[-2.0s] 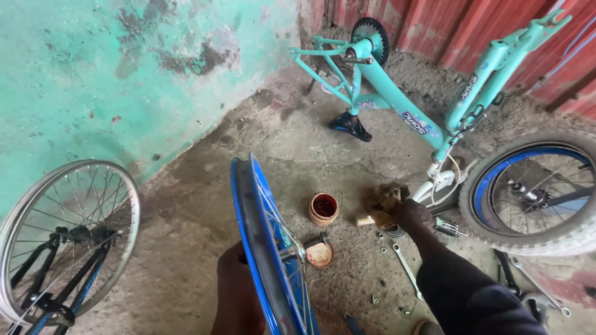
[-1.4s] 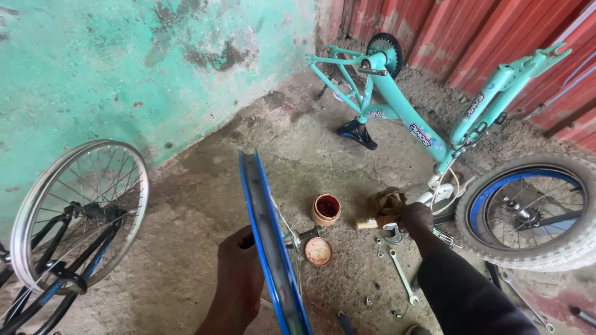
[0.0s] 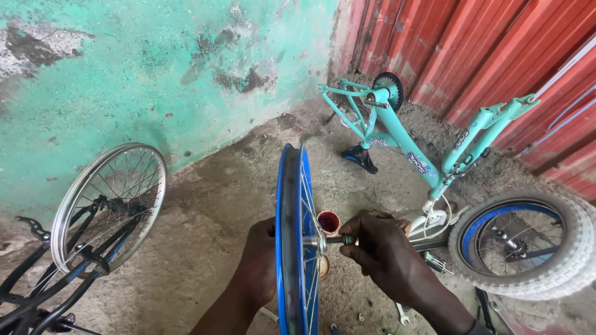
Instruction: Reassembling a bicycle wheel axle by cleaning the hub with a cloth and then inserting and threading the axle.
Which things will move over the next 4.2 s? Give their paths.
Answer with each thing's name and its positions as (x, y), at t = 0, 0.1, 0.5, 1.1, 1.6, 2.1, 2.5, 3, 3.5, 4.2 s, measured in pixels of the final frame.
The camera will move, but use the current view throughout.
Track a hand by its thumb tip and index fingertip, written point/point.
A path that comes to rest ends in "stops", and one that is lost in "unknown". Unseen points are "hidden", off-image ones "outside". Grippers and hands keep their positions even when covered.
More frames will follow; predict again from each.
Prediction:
left hand: (302, 234)/(307, 235) (300, 231)/(306, 234) (298, 228)/(307, 227) (302, 225)/(310, 225) (316, 226)/(315, 222) (306, 224)/(306, 222) (296, 224)/(300, 225) (304, 230)/(311, 227) (314, 225)/(314, 225) (313, 234)/(314, 227)
right hand: (342, 245)/(344, 242) (341, 240)/(345, 249) (340, 243)/(343, 250) (341, 250)/(346, 245) (341, 250)/(347, 246) (341, 246)/(349, 258) (337, 255)/(340, 244) (345, 238)/(350, 262) (343, 245)/(345, 254) (343, 245)/(350, 262)

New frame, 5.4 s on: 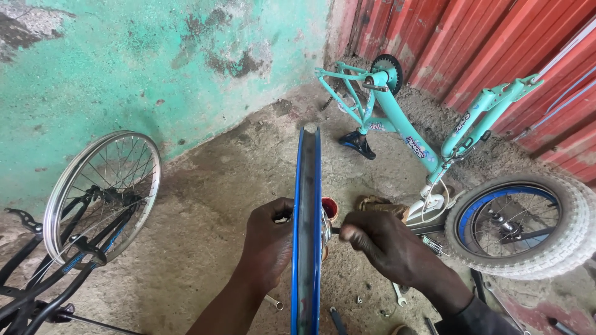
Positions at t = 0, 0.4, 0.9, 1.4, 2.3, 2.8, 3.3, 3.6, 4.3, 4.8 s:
blue-rimmed bicycle wheel without tire: (307, 231) (303, 229) (305, 225) (298, 221) (300, 224) (310, 228) (303, 229) (302, 228) (299, 227) (299, 224)
right hand: (345, 233)/(346, 243) (347, 236)/(350, 241) (345, 240)/(350, 231) (341, 233)/(345, 219) (349, 223)/(343, 244) (341, 241)/(346, 228) (351, 235)/(351, 251) (343, 238)/(346, 238) stops

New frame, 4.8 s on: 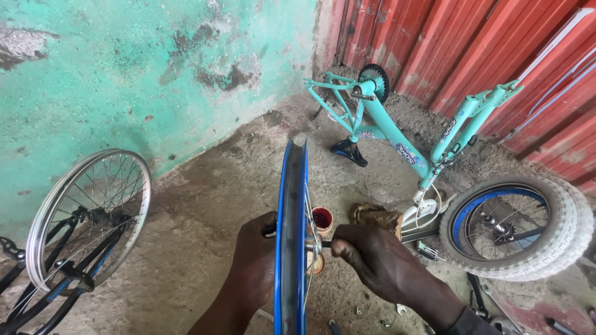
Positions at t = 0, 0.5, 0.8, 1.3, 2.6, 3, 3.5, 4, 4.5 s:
blue-rimmed bicycle wheel without tire: (292, 242) (291, 238) (291, 237) (257, 196) (285, 229) stops
small metal axle cone nut: (335, 241) (333, 238) (332, 233) (296, 187) (317, 224) (315, 224) (312, 224) stops
left hand: (307, 237)/(309, 226) (304, 235)/(306, 225) (305, 230)/(304, 221) (263, 185)/(266, 186) (294, 206)/(296, 212) (290, 207)/(293, 214) (290, 202)/(291, 209) stops
right hand: (332, 249)/(341, 252) (331, 249)/(335, 241) (329, 238)/(336, 243) (408, 174)/(404, 166) (323, 221)/(323, 221) (317, 222)/(322, 232) (311, 232)/(315, 223) (310, 227)/(313, 224) (310, 225)/(313, 228)

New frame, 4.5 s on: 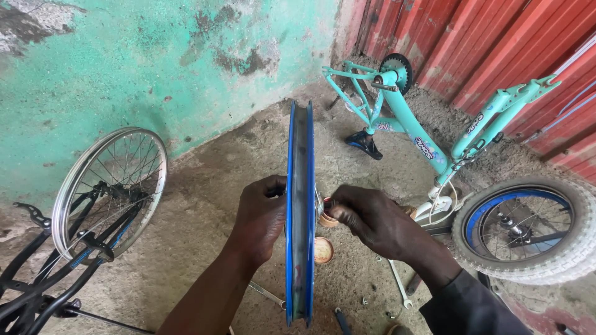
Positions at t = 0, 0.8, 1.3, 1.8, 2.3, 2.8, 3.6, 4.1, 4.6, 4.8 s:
right hand: (330, 210)/(332, 213) (329, 216)/(332, 197) (330, 209)/(331, 202) (335, 201)/(334, 208) (343, 204)/(342, 194) (330, 201)/(331, 220) (330, 202)/(333, 215) (326, 213)/(330, 211) (330, 199)/(334, 224) (325, 210)/(330, 210)

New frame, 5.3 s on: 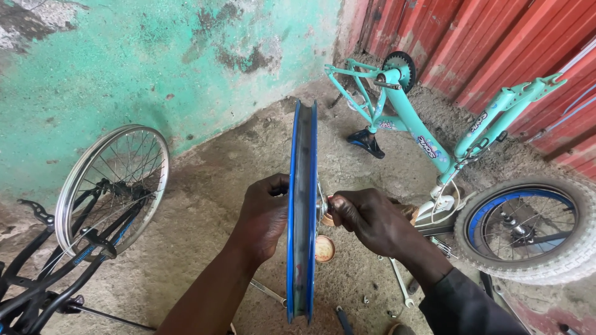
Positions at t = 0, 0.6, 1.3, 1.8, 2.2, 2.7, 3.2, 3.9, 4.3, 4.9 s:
left hand: (317, 188)/(315, 190) (317, 188)/(316, 190) (314, 187)/(314, 189) (314, 193)/(316, 190) (311, 196)/(314, 192) (312, 192)/(315, 188) (314, 190)/(315, 188) (313, 193)/(316, 190) (311, 196)/(314, 191) (308, 198)/(312, 192)
right hand: (330, 199)/(334, 221) (330, 208)/(332, 209) (330, 206)/(330, 207) (331, 208)/(334, 212) (330, 216)/(334, 211) (331, 206)/(332, 212) (328, 205)/(336, 220) (335, 200)/(335, 217) (333, 204)/(333, 219) (332, 210)/(333, 214)

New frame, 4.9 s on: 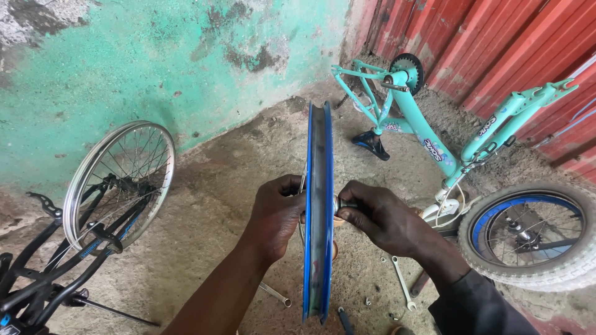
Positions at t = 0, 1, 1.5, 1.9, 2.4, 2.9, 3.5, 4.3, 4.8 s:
left hand: (315, 196)/(319, 190) (320, 186)/(322, 188) stops

